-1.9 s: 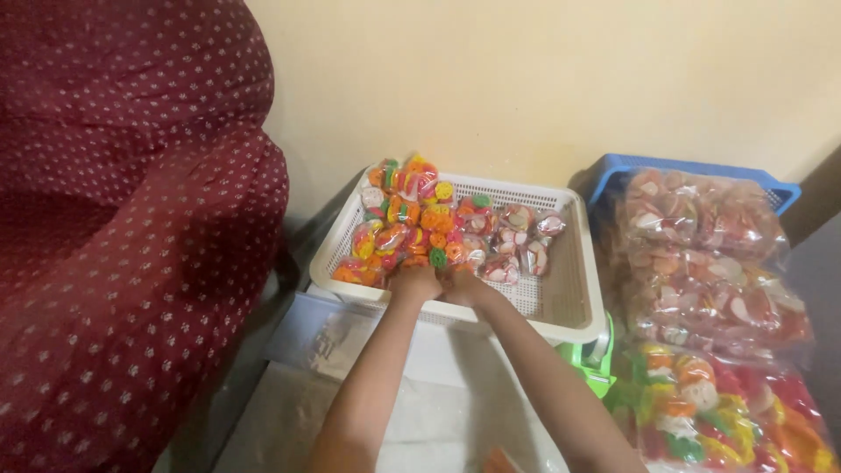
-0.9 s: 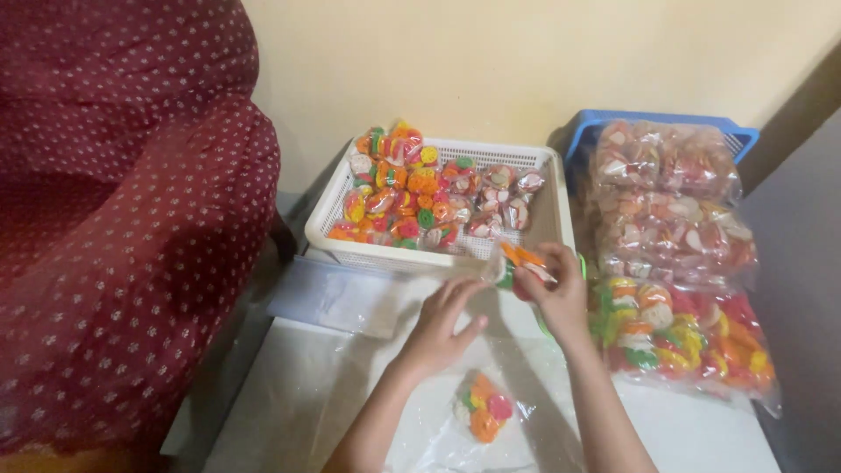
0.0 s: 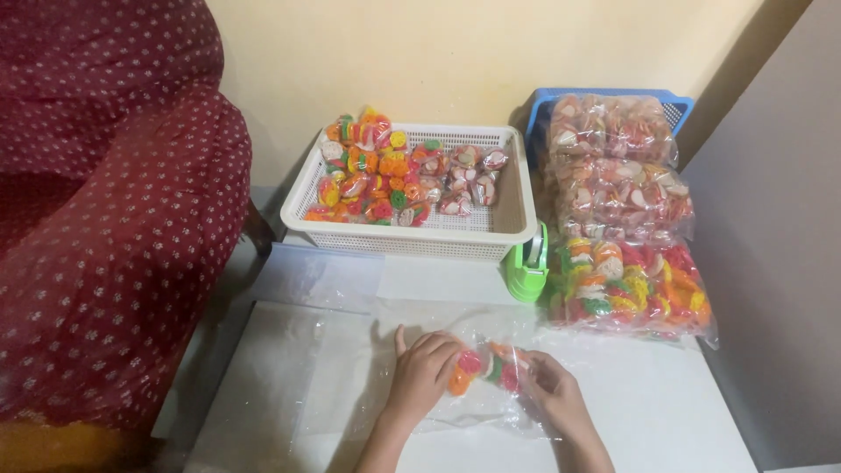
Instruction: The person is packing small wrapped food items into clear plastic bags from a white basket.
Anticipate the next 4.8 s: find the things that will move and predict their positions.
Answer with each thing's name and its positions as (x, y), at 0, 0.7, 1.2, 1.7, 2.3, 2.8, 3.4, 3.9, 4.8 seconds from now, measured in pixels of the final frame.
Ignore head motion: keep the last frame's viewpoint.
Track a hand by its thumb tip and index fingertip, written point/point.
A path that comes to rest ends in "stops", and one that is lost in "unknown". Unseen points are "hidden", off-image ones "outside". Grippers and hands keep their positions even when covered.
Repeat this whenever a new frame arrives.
large clear plastic bag: (463, 374) (469, 386) (478, 376) (461, 376) (461, 376) (461, 376) (480, 382) (482, 376) (489, 379)
small packet of pink, green and orange crackers: (506, 368) (494, 403) stops
small packet of white, orange and green crackers: hidden hidden hidden hidden hidden (438, 200) (567, 304) (566, 375) (471, 361)
left hand: (457, 354)/(463, 355) (456, 358)/(461, 360) (457, 355)/(467, 344) (416, 227)/(426, 222) (424, 220)/(418, 216) (438, 222)/(447, 196) (496, 369)/(501, 346) (480, 362)/(489, 359) (466, 337)/(473, 330)
right hand: (516, 367)/(511, 359) (531, 371)/(526, 354) (582, 358)/(575, 352) (460, 233)/(454, 228) (412, 228)/(423, 214) (430, 209)/(423, 185) (579, 316)/(579, 296) (585, 380)/(580, 367) (582, 342)/(577, 334)

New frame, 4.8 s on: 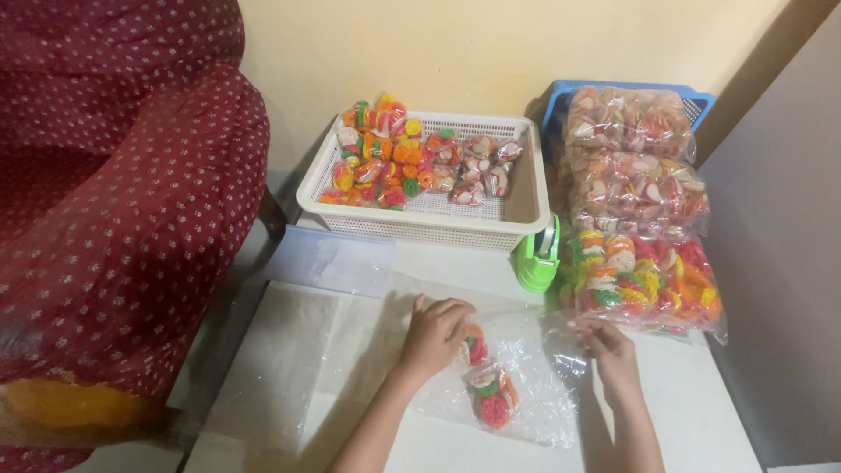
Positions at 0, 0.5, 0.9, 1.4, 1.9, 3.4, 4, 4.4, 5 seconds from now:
large clear plastic bag: (489, 368) (471, 370) (471, 370) (471, 370) (471, 370) (483, 370) (467, 366) stops
small packet of orange, green and pink crackers: hidden hidden hidden (419, 191) (440, 185) (491, 337) (482, 330) stops
left hand: (468, 320)/(476, 314) (433, 224)/(443, 208) (414, 192)/(410, 179) (416, 190)/(406, 180) (433, 182)/(437, 168) (477, 336)/(490, 328) (433, 236)/(445, 235) (380, 196)/(385, 188) (389, 195)/(402, 192)
right hand: (583, 331)/(578, 323) (511, 238)/(504, 233) (429, 187)/(430, 179) (406, 176)/(420, 167) (441, 184)/(442, 173) (547, 342)/(537, 329) (513, 264)/(500, 258) (419, 199)/(415, 197) (405, 215)/(404, 187)

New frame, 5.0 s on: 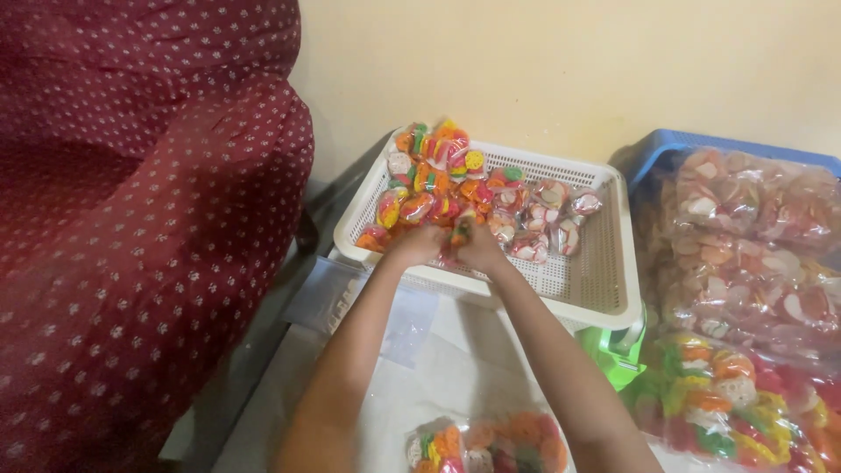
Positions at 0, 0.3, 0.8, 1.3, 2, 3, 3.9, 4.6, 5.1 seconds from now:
large clear plastic bag: (493, 431) (493, 431) (501, 436) (495, 426) (498, 430) (519, 436) (515, 432) stops
small packet of orange, pink and white crackers: (436, 449) (436, 449) (436, 449) (436, 449) (418, 443) (486, 402) (451, 385) (440, 364) (442, 362)
small packet of white, orange and green crackers: (484, 449) (484, 449) hidden hidden (473, 460) outside stops
small packet of orange, green and pink crackers: (532, 443) (532, 443) (532, 443) (532, 443) (517, 452) outside stops
small packet of green, orange and red crackers: (463, 234) (521, 288) outside outside outside outside stops
left hand: (432, 249)/(448, 243) (484, 291)/(503, 246) outside/(522, 453) (500, 472)/(517, 460) outside/(533, 468) (436, 385)/(425, 360) (444, 380)/(429, 353) (448, 383)/(460, 372) (448, 383)/(461, 374)
right hand: (446, 265)/(449, 231) (493, 285)/(521, 234) outside outside (595, 472)/(593, 436) (469, 456)/(474, 414) (440, 426)/(445, 389) (436, 425)/(447, 373) (453, 429)/(455, 388)

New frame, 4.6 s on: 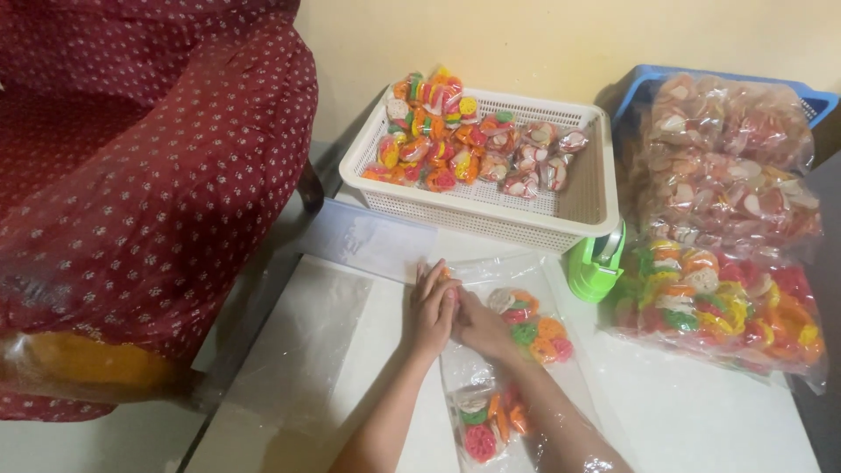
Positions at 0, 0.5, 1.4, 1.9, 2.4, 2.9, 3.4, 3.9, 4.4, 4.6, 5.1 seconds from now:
small packet of white, orange and green crackers: (514, 306) (514, 306) (472, 300) (466, 289) (475, 303) (476, 300) (477, 297) (478, 294) hidden hidden hidden
left hand: (450, 289)/(460, 284) (450, 288)/(461, 285) (453, 293)/(462, 284) (452, 294)/(468, 275) (471, 299)/(482, 291) (474, 296)/(481, 293) (473, 294)/(479, 293) (472, 296)/(481, 288) (471, 293)/(479, 288) (470, 293)/(478, 291) (472, 296)/(477, 295)
right hand: (440, 325)/(449, 288) (455, 332)/(456, 300) (471, 305)/(484, 287) (465, 315)/(474, 280) (474, 309)/(471, 288) (470, 316)/(465, 298) (477, 324)/(469, 310) (484, 320)/(478, 323) (464, 323)/(468, 301) (449, 332)/(462, 301) (440, 322)/(462, 297)

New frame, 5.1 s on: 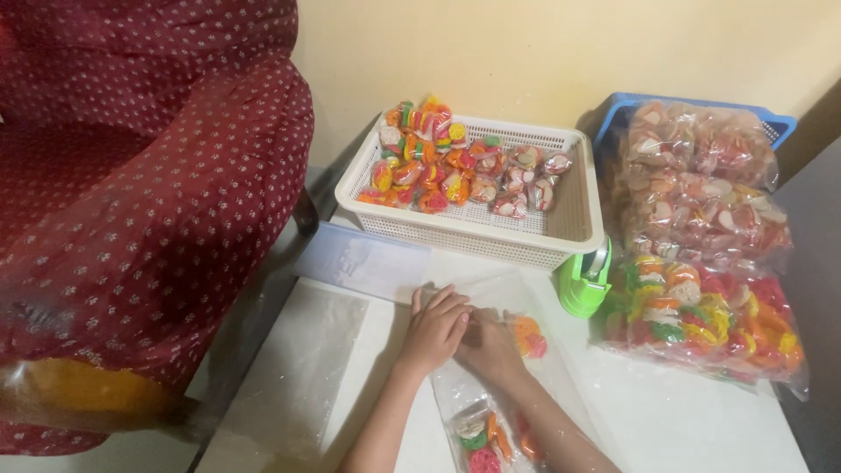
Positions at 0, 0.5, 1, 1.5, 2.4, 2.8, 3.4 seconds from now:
small packet of orange, green and pink crackers: (527, 336) (493, 332) (489, 313) (472, 316) (476, 312) (485, 317) (480, 320)
left hand: (466, 314)/(472, 313) (464, 312)/(470, 315) (463, 312)/(469, 309) (462, 309)/(469, 304) (468, 307)/(476, 297) stops
right hand: (437, 341)/(457, 315) (498, 356)/(485, 321) (490, 334)/(505, 297) (466, 324)/(474, 304) (465, 330)/(475, 312) (455, 336)/(468, 292) (461, 331)/(458, 306)

